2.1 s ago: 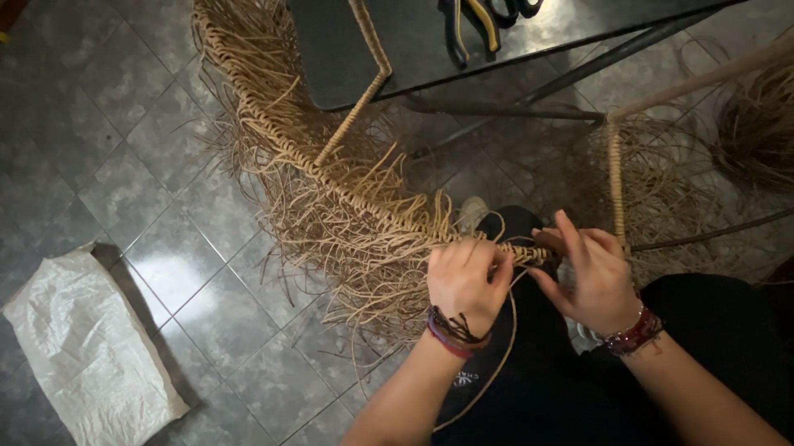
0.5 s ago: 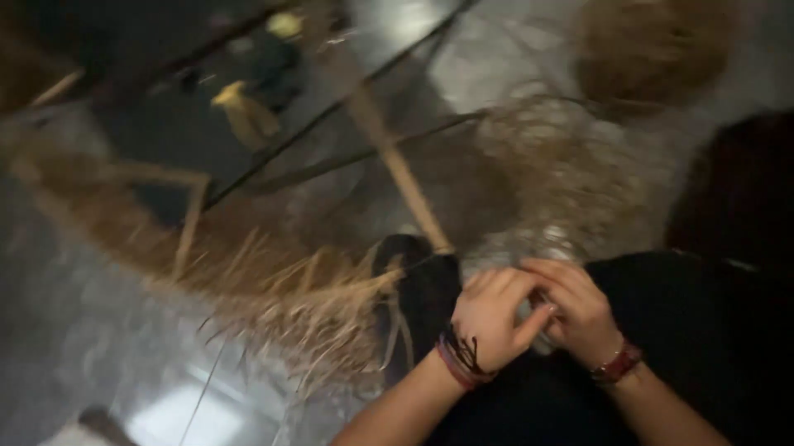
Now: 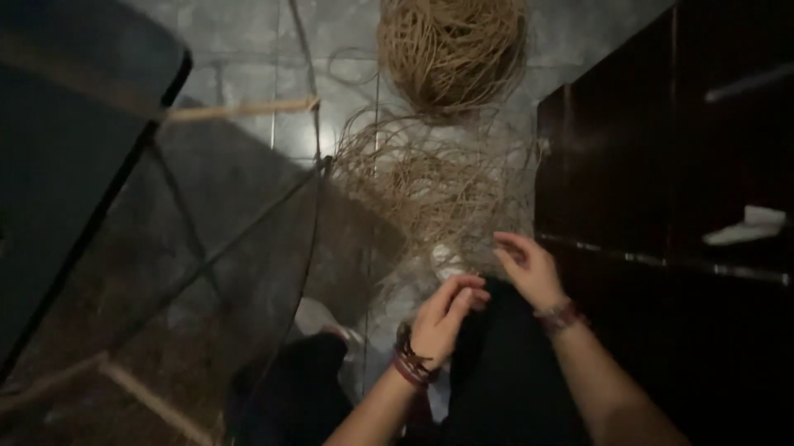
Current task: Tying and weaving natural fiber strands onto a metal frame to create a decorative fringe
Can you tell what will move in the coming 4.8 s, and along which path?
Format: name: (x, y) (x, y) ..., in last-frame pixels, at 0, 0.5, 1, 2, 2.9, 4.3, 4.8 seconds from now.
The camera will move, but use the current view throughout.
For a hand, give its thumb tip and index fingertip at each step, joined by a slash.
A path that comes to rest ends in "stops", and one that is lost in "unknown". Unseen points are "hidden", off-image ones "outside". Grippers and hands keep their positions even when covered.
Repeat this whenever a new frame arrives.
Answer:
long tan fiber strand: hidden hidden (441, 271) (464, 386) (477, 400) (394, 387) outside
left hand: (470, 292)/(483, 287) (441, 264)/(460, 270) (423, 264)/(448, 270) (418, 374)/(455, 366) (433, 367)/(444, 378) (420, 415)/(434, 435) outside
right hand: (498, 253)/(494, 238) (469, 212)/(459, 223) (429, 306)/(445, 319) (467, 418)/outside (492, 406)/(455, 395) (451, 436)/(414, 403) outside

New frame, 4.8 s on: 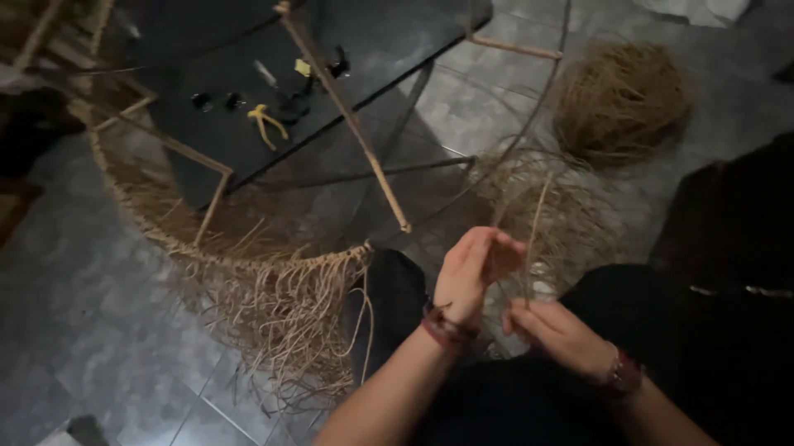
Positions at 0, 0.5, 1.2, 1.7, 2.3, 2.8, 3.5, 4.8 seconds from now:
long tan fiber strand: (524, 273) (517, 283) (508, 308) (507, 285) (494, 294) (477, 327) (427, 302) (407, 302)
left hand: (487, 236)/(510, 235) (509, 253)/(527, 247) (480, 246)/(501, 262) (437, 242)/(455, 247) (438, 331)/(440, 329) (478, 342)/(467, 306) (382, 338)/(388, 337) (364, 317)/(363, 303)
right hand: (513, 304)/(507, 331) (508, 323)/(513, 349) (516, 344)/(521, 373) (540, 304)/(526, 314) (557, 297)/(570, 303) (495, 331)/(493, 322) (501, 294)/(509, 294) (486, 292)/(495, 290)

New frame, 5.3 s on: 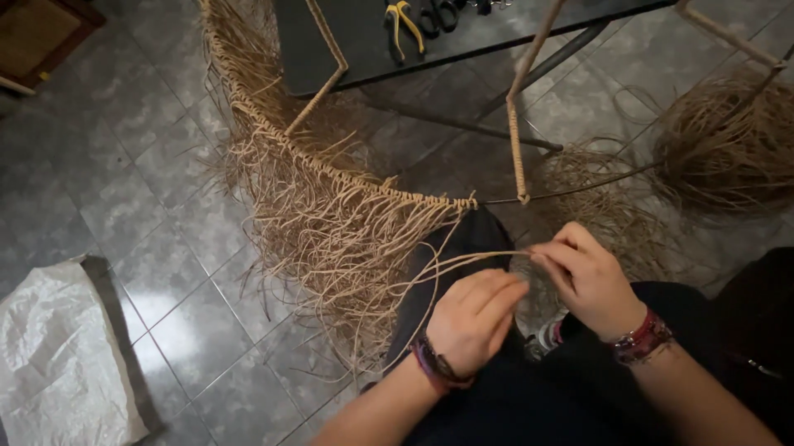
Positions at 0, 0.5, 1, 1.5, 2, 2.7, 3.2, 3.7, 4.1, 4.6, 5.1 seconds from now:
long tan fiber strand: (471, 258) (501, 267) (514, 240) (505, 249) (518, 231) (516, 237) (503, 241) (499, 260) (501, 258) (503, 268) (498, 253)
left hand: (512, 305)/(525, 287) (502, 295)/(497, 297) (493, 264)/(499, 235) (499, 220)/(494, 223) (532, 268)/(527, 269) (515, 247)/(512, 226) (489, 250)/(476, 231) (504, 310)/(499, 309) (509, 272)/(507, 268) (523, 317)/(519, 324) (529, 256)/(512, 250)
right hand: (535, 260)/(529, 250) (541, 254)/(541, 253) (512, 192)/(510, 184) (496, 205)/(502, 178) (533, 253)/(517, 244) (522, 245)/(523, 245) (519, 243)/(515, 247) (519, 237)/(511, 242) (510, 234)/(501, 241) stops

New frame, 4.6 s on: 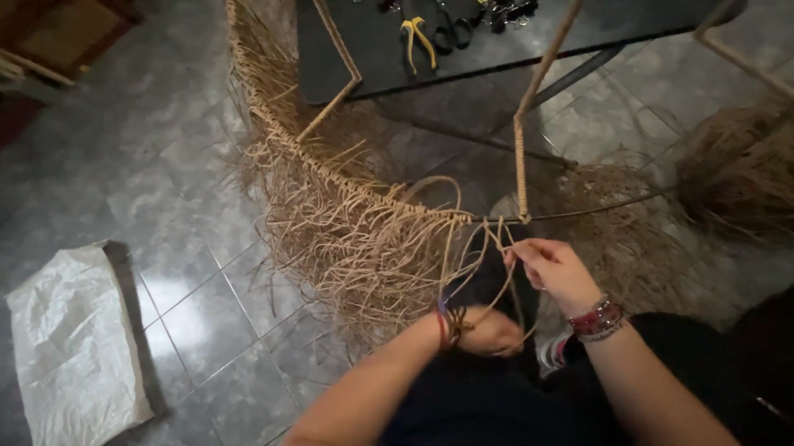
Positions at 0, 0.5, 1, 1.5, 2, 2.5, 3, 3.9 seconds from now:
long tan fiber strand: (504, 285) (500, 269) (515, 278) (529, 299) (520, 310) (515, 303) (501, 306) (490, 273)
left hand: (520, 335)/(517, 342) (531, 274)/(515, 267) (532, 273)/(539, 286) (551, 346)/(555, 354) (548, 276)/(545, 273) (531, 276)/(529, 256) (508, 288)/(483, 270) (471, 167)/(478, 182)
right hand: (517, 245)/(509, 256) (518, 248)/(508, 254) (518, 250)/(513, 251) (529, 246)/(518, 255) (524, 250)/(516, 252) (517, 250)/(511, 255) (484, 261)/(481, 269) (511, 269)/(499, 282)

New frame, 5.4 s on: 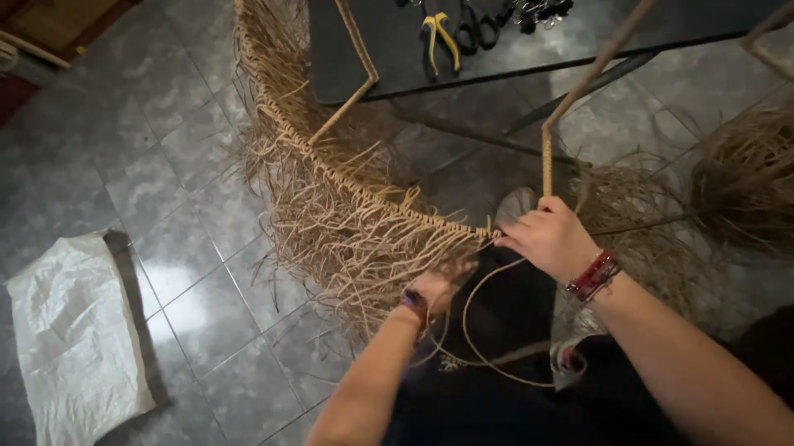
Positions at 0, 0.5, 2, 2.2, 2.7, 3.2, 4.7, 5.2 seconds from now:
round metal frame with fiber fringe: (382, 202) (388, 205) (377, 202) (373, 207) (351, 195) (326, 176) (319, 165) (320, 159)
long tan fiber strand: (469, 304) (465, 333) hidden hidden hidden hidden hidden hidden
left hand: (465, 271)/(468, 265) (475, 306)/(470, 287) (431, 229)/(391, 228) (440, 221)/(394, 234) (413, 212)/(367, 227) (388, 201)/(346, 205) (386, 200)/(344, 199) (385, 189)/(341, 191)
right hand: (495, 237)/(510, 230) (509, 307)/(507, 270) (572, 114)/(578, 82) (600, 85)/(577, 119) (564, 79)/(544, 117) (533, 85)/(516, 123) (521, 111)/(507, 137) (520, 67)/(507, 103)

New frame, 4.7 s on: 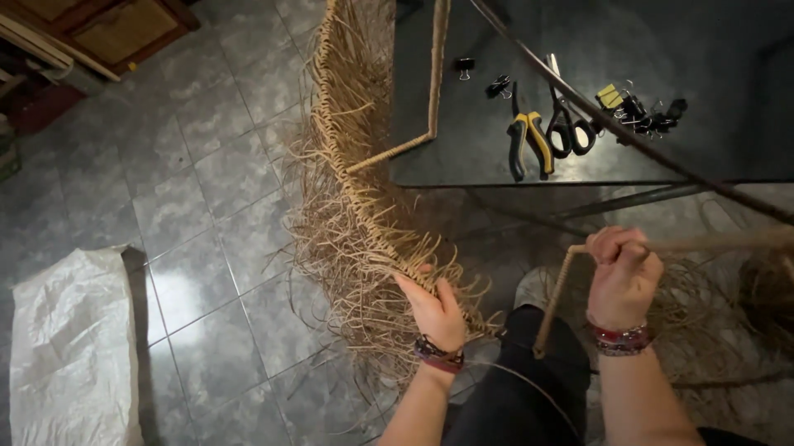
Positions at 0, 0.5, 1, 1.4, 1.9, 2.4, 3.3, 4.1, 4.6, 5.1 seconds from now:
round metal frame with fiber fringe: (382, 245) (387, 242) (395, 248) (396, 244) (400, 246) (370, 236) (367, 228) (370, 230) (376, 228) (380, 240)
left hand: (442, 284)/(398, 278) (444, 274)/(397, 270) (446, 275)/(394, 265) (451, 277)/(398, 266) (453, 281)/(399, 263) (417, 268)/(368, 250) (415, 263)/(373, 238) (419, 268)/(373, 250) (521, 361)/(516, 327) (422, 337)/(432, 346)
right hand: (640, 250)/(608, 263) (652, 211)/(618, 233) (658, 205)/(614, 231) (655, 210)/(611, 229) (655, 204)/(612, 229) (604, 195)/(585, 223) (595, 193)/(581, 219) (575, 198)/(555, 205) (553, 340)/(555, 329) (562, 390)/(560, 366)

